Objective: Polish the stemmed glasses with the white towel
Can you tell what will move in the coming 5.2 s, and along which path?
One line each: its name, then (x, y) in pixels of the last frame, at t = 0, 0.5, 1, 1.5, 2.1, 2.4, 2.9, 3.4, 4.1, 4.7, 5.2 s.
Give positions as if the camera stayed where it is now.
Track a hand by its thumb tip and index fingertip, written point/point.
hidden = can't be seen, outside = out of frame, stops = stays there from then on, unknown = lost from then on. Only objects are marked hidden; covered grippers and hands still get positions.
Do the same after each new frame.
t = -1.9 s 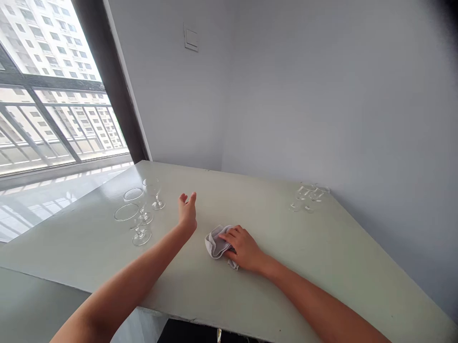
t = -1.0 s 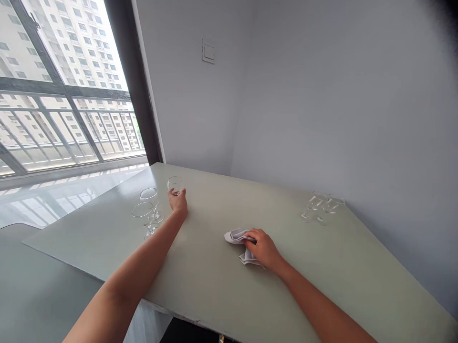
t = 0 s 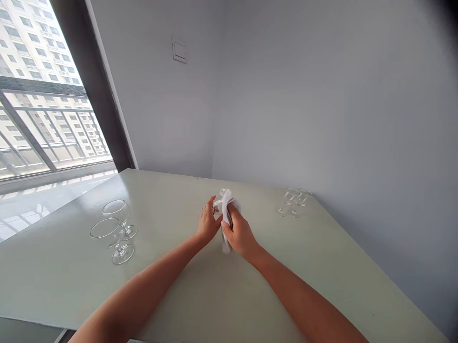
white towel: (227, 213) (228, 224) (238, 224) (238, 227) (237, 228) (242, 231) (238, 228) (232, 227) (251, 204) (239, 212) (239, 207)
small stemmed glass: (220, 204) (222, 214) (227, 214) (232, 211) (232, 211) (231, 222) (228, 220) (228, 215) (222, 221) (234, 227) (236, 211)
left hand: (221, 214)/(215, 197) (222, 219)/(222, 204) (229, 221)/(227, 211) (230, 220)/(230, 207) (231, 220)/(229, 208) (225, 220)/(226, 227) (226, 224)/(225, 222) (226, 223)/(223, 212) (219, 226)/(220, 229) (227, 229)/(229, 227) (230, 219)/(232, 210)
right hand: (227, 220)/(224, 206) (224, 226)/(224, 227) (236, 221)/(235, 222) (239, 213)/(237, 216) (239, 214)/(237, 217) (239, 230)/(240, 233) (236, 235)/(233, 234) (233, 230)/(230, 231) (257, 217)/(243, 214) (243, 209)/(240, 217) (239, 212)/(235, 207)

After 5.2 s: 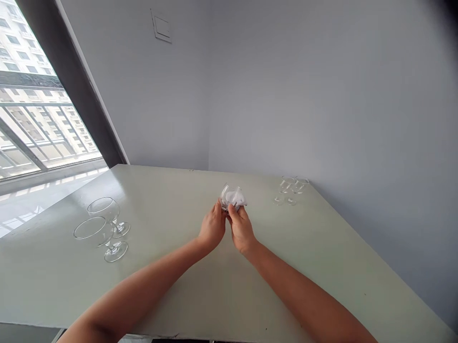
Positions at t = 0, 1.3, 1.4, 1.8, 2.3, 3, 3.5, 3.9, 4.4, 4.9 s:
white towel: (233, 198) (220, 214) (219, 212) (217, 210) (217, 219) (204, 241) (215, 257) (215, 257) (215, 257) (206, 251)
small stemmed glass: (228, 203) (209, 198) (207, 198) (204, 196) (204, 189) (198, 183) (242, 193) (266, 190) stops
left hand: (224, 212)/(225, 201) (217, 199)/(209, 195) (216, 198)/(208, 194) (210, 194)/(210, 198) (206, 188)/(206, 186) (206, 187)/(196, 177) (230, 216)/(218, 193) (224, 218)/(222, 207) (223, 219)/(222, 208) (208, 217)/(213, 209)
right hand: (232, 204)/(229, 199) (210, 229)/(210, 223) (216, 221)/(214, 223) (219, 220)/(209, 218) (223, 209)/(220, 213) (211, 229)/(212, 218) (236, 200)/(236, 198) (260, 193)/(260, 193) (263, 197)/(265, 195) (206, 267)/(206, 255)

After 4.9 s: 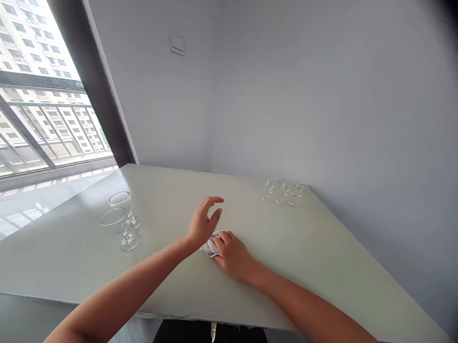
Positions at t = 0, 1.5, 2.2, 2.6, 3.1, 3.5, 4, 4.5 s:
white towel: (212, 245) (234, 224) (218, 220) (219, 221) (229, 217) (230, 218) (227, 221) (221, 217)
wide stemmed glass: (119, 228) (133, 225) (212, 212) (211, 210) (219, 207) (217, 217) (214, 222) (214, 213)
left hand: (217, 212)/(222, 204) (147, 224)/(136, 219) (210, 217)/(212, 200) (210, 214)/(218, 204) (219, 220)/(216, 205) (214, 216)/(216, 224) (213, 215)/(210, 234) (214, 215)/(214, 207)
right hand: (212, 258)/(213, 247) (251, 212)/(245, 209) (216, 223)/(211, 216) (220, 209)/(217, 214) (227, 206)/(223, 211) (230, 219)/(227, 219) (227, 226)/(225, 225) (217, 223)/(217, 226)

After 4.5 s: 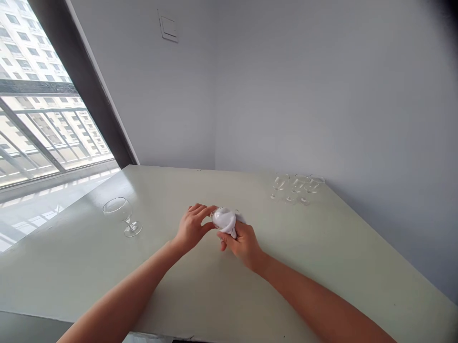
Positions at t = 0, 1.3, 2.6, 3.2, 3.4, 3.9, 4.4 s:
white towel: (225, 222) (235, 214) (245, 203) (241, 194) (238, 196) (240, 210) (237, 213)
wide stemmed glass: (218, 218) (224, 210) (235, 203) (236, 197) (234, 197) (239, 198) (227, 204)
left hand: (217, 221)/(217, 211) (226, 218)/(225, 208) (231, 210)/(237, 196) (232, 208)/(228, 188) (231, 209)/(227, 189) (239, 214)/(234, 191) (235, 201)/(228, 193)
right hand: (220, 231)/(221, 234) (236, 225)/(233, 228) (256, 191)/(251, 198) (246, 201)/(240, 196) (242, 205)/(235, 200) (241, 207)/(237, 208) (237, 217)/(235, 219)

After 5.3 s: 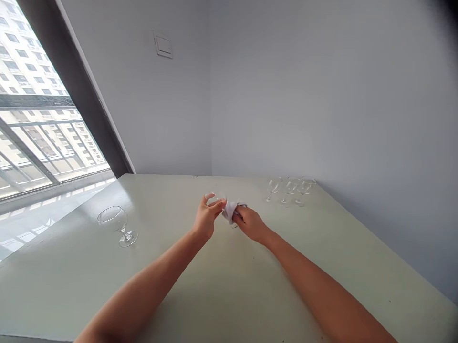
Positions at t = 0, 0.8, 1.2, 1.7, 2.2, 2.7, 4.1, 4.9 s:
white towel: (231, 212) (236, 215) (232, 219) (227, 224) (227, 239) (225, 251) (225, 251) (219, 243)
wide stemmed glass: (218, 204) (215, 194) (217, 194) (216, 198) (201, 186) (207, 191) (283, 198) (275, 196)
left hand: (223, 200)/(215, 194) (216, 192)/(218, 191) (219, 196)/(213, 184) (227, 209)/(214, 190) (215, 197)/(203, 181) (221, 202)/(210, 185) (228, 222)/(229, 215) (135, 224)/(113, 218)

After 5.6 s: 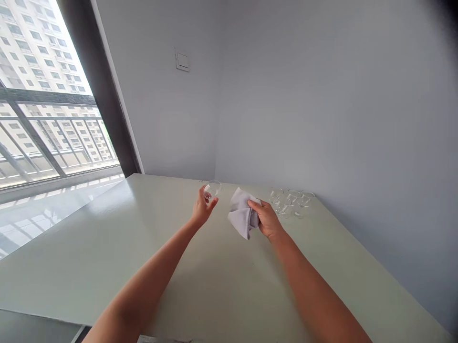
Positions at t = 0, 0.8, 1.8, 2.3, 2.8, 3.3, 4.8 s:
white towel: (243, 212) (246, 209) (237, 211) (242, 216) (235, 208) (235, 217) (238, 215)
wide stemmed glass: (211, 192) (221, 197) (229, 199) (226, 199) (230, 204) stops
left hand: (216, 199)/(207, 187) (224, 206)/(215, 190) (232, 209)/(226, 193) (229, 207)/(224, 193) (230, 210)/(229, 193) (225, 205)/(230, 194) (229, 213)/(228, 202)
right hand: (250, 201)/(249, 204) (252, 195)/(251, 196) (242, 202)/(238, 202) (256, 192)/(248, 193) (235, 210)/(231, 207) (236, 205)/(232, 209) (241, 207)/(237, 211)

